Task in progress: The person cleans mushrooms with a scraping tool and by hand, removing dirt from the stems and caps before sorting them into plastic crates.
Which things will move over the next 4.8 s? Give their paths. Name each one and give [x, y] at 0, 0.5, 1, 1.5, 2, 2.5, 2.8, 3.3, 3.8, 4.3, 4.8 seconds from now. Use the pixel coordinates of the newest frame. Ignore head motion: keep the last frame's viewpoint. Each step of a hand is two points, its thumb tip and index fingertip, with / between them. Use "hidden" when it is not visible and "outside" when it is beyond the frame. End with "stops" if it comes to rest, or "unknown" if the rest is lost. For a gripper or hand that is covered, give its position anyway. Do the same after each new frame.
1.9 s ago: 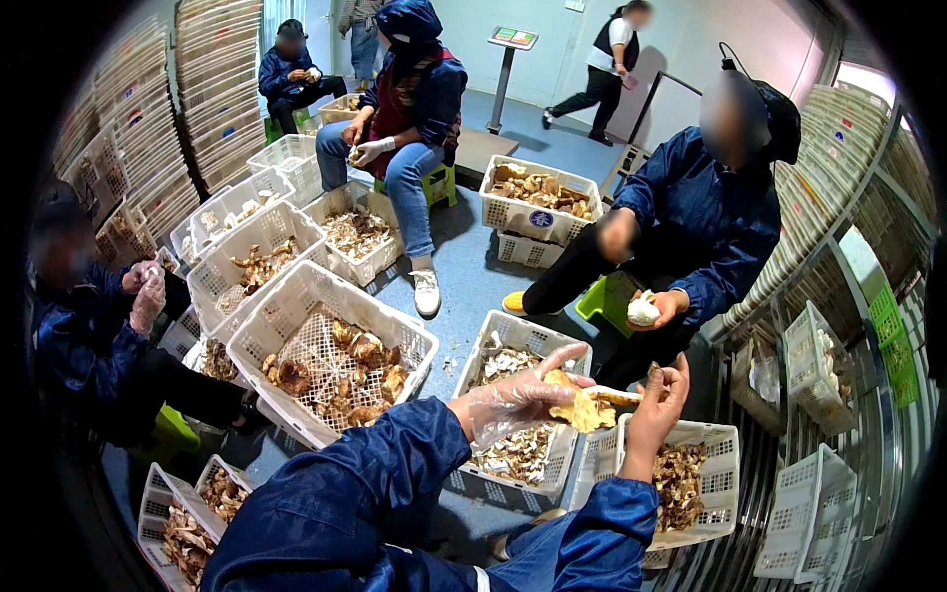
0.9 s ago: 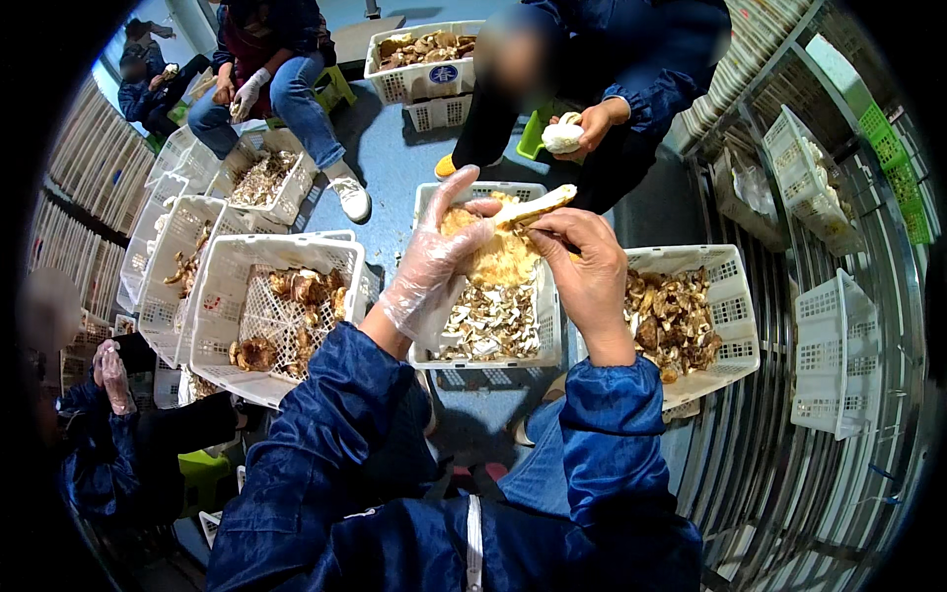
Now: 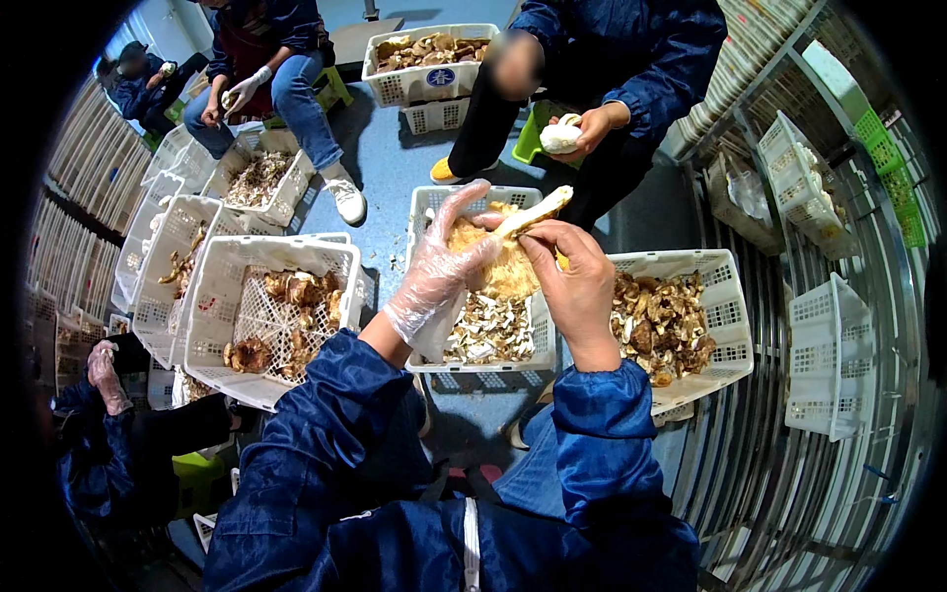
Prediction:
large yellow-brown mushroom: [500, 252] [502, 247] [504, 252] [508, 255] [506, 261] [508, 278] [518, 262] [511, 238] [501, 241] [495, 252] [502, 250]
small metal scraping blade: [524, 234] [527, 225] [535, 221] [540, 220] [605, 205] [599, 200] [618, 203] [612, 201] [583, 209] [526, 250] [530, 240]
left hand: [499, 244]/[484, 190] [496, 241]/[487, 196] [497, 243]/[491, 202] [500, 240]/[497, 209] [490, 241]/[499, 216] [493, 239]/[522, 236] [480, 223]/[515, 210] [439, 204]/[498, 204] [464, 211]/[477, 201] [470, 220]/[472, 199] [471, 222]/[479, 202]
right hand: [528, 243]/[535, 234] [528, 237]/[536, 230] [531, 233]/[538, 227] [542, 228]/[549, 226] [612, 209]/[614, 213] [605, 202]/[606, 197] [616, 207]/[620, 202] [604, 201]/[613, 198] [577, 219]/[586, 210] [532, 255]/[541, 248] [532, 254]/[544, 249]

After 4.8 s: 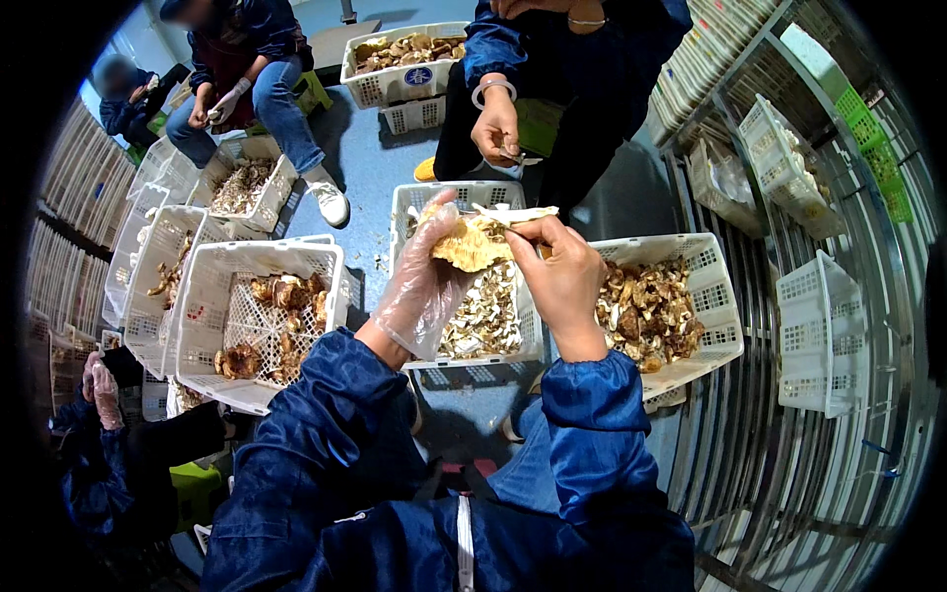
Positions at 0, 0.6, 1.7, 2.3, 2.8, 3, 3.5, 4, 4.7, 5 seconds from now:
large yellow-brown mushroom: [479, 240] [476, 235] [449, 222] [456, 226] [459, 230] [463, 232] [461, 232] [457, 232] [465, 222] [470, 206]
small metal scraping blade: [506, 228] [505, 223] [574, 204] [513, 211] [527, 202] [514, 205] [526, 197] [541, 194] [549, 201] [557, 190]
left hand: [447, 213]/[455, 194] [443, 210]/[452, 193] [412, 198]/[439, 193] [424, 202]/[448, 196] [432, 205]/[452, 197] [431, 204]/[450, 197] [428, 205]/[445, 196] [423, 202]/[451, 202] [407, 190]/[454, 190] [425, 192]/[427, 166]
right hand: [509, 241]/[521, 236] [508, 235]/[521, 235] [575, 207]/[582, 216] [517, 219]/[528, 217] [524, 212]/[534, 214] [520, 208]/[534, 209] [522, 205]/[536, 208] [542, 199]/[551, 207] [549, 202]/[561, 205] [554, 193]/[567, 197]

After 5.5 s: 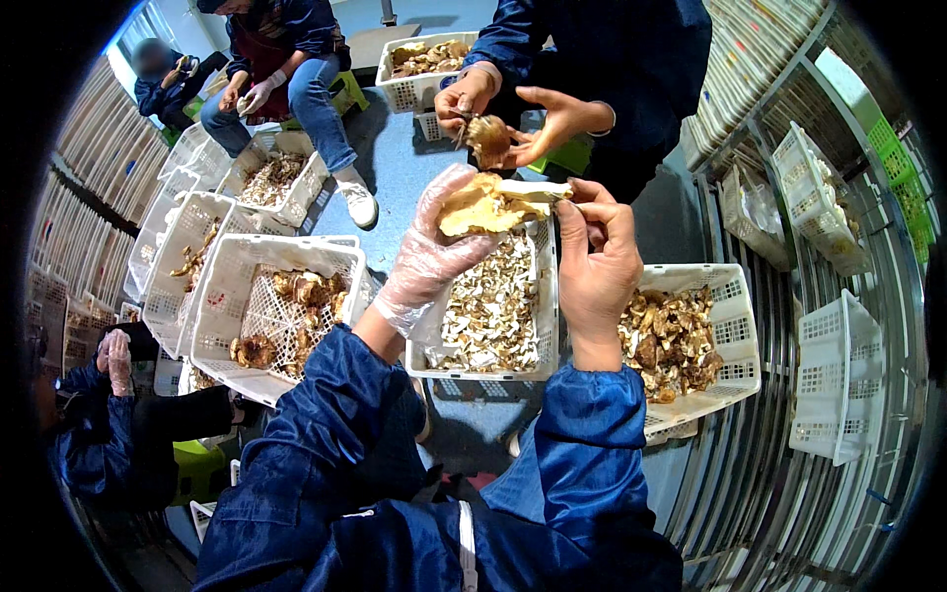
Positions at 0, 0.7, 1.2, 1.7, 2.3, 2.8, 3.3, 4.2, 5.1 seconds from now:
large yellow-brown mushroom: [488, 207] [510, 270] [521, 290] [523, 315] [525, 321] [516, 315] [521, 316] [516, 296] [519, 296]
small metal scraping blade: [561, 203] [527, 230] [552, 288] [547, 307] [542, 310] [536, 312] [549, 303] [542, 294] [533, 303]
left hand: [494, 245]/[472, 174] [497, 255]/[519, 260] [513, 283]/[527, 277] [517, 307]/[527, 300] [523, 303]/[532, 300] [501, 297]/[528, 292] [508, 304]/[525, 296] [505, 281]/[515, 275] [517, 273]/[527, 278]
right hand: [558, 205]/[576, 210] [528, 236]/[540, 235] [562, 287]/[567, 277] [548, 321]/[547, 303] [559, 327]/[554, 312] [553, 333]/[554, 318] [563, 315]/[573, 305] [551, 304]/[557, 291] [538, 301]/[547, 281]

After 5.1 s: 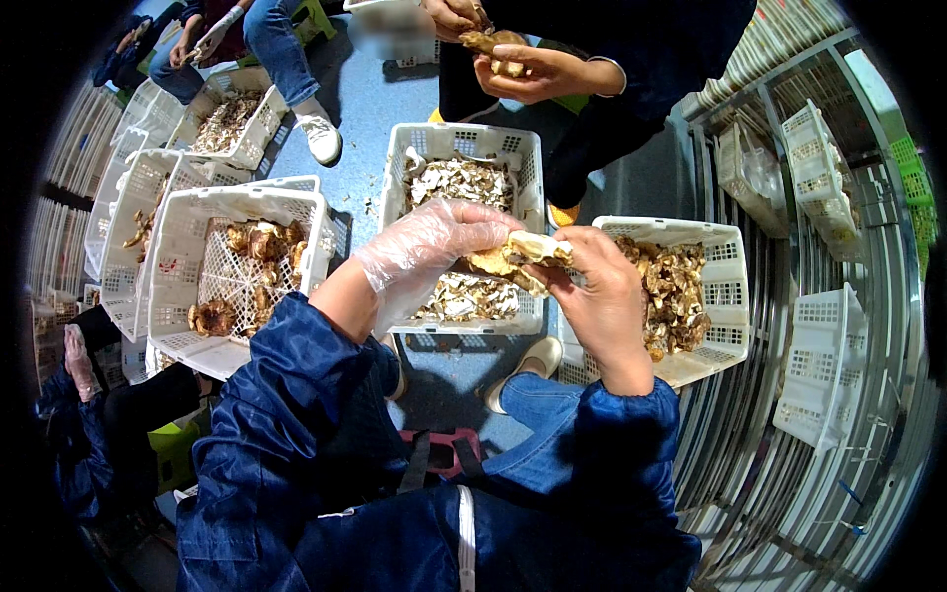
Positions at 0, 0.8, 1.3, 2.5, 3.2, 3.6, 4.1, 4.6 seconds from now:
large yellow-brown mushroom: [513, 258] [515, 242] [513, 237] [518, 255] [513, 245] [514, 239] [511, 241] [511, 246]
small metal scraping blade: [530, 266] [536, 242] [616, 218] [529, 255] [538, 245] [540, 238] [595, 227] [549, 245]
right hand: [536, 264]/[548, 240] [547, 253]/[561, 251] [619, 234]/[629, 233] [541, 269]/[552, 260] [549, 264]/[555, 252] [551, 251]/[564, 247] [602, 245]/[613, 240] [545, 265]/[560, 258]

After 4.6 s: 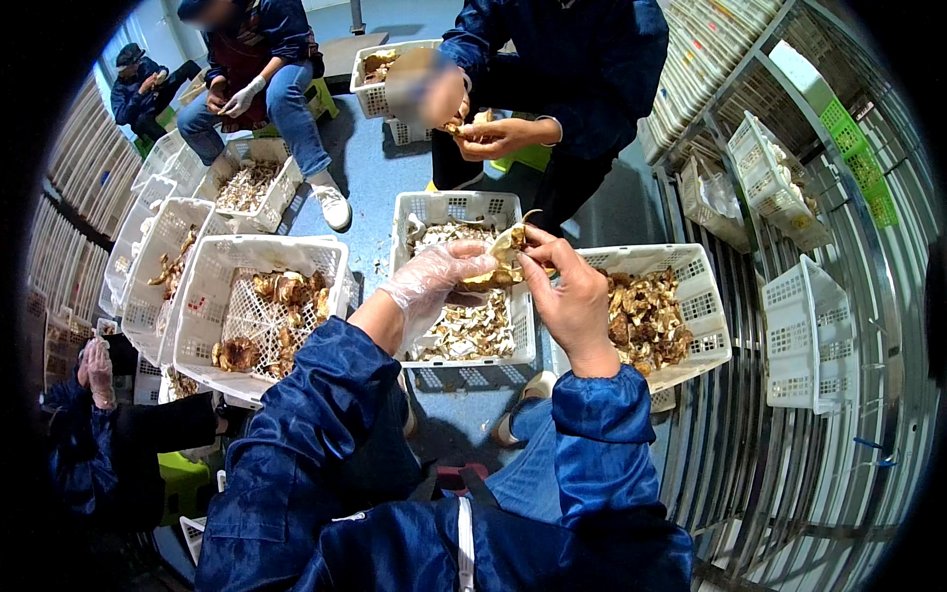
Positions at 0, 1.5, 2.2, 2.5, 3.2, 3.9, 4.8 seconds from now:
large yellow-brown mushroom: [497, 263] [496, 269] [488, 285] [497, 298] [480, 257] [481, 269] [471, 254]
small metal scraping blade: [521, 250] [534, 239] [523, 269] [505, 251] [575, 226] [531, 251] [542, 233]
left hand: [497, 260]/[500, 254] [494, 267]/[497, 265] [479, 271]/[495, 275] [485, 260]/[499, 277] [452, 253]/[482, 251] [453, 250]/[476, 251] [432, 224]/[472, 247]
right hand: [520, 265]/[530, 258] [540, 245]/[550, 246] [522, 274]/[536, 263] [511, 255]/[516, 250] [579, 230]/[582, 226] [532, 256]/[545, 249] [551, 242]/[564, 237]

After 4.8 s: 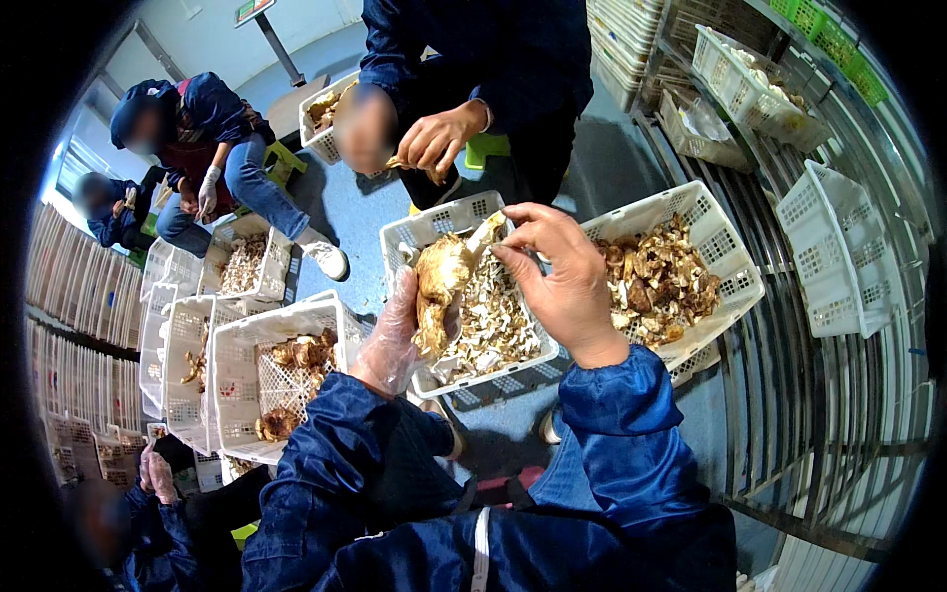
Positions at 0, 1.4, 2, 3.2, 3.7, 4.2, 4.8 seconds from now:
large yellow-brown mushroom: [447, 278] [411, 237] [425, 243] [441, 259] [430, 254] [395, 242] [401, 238]
small metal scraping blade: [493, 243] [469, 247] [479, 244] [469, 244] [479, 239] [496, 231] [476, 261]
left hand: [396, 263]/[448, 270] [385, 251]/[395, 230] [411, 255]/[427, 219] [440, 273]/[426, 252] [427, 256]/[424, 239] [383, 248]/[387, 227] [389, 239]/[388, 221]
right hand: [505, 248]/[517, 239] [479, 235]/[484, 237] [484, 231]/[484, 234] [472, 252]/[481, 252] [479, 234]/[484, 238] [497, 228]/[506, 229] [483, 265]/[491, 260]

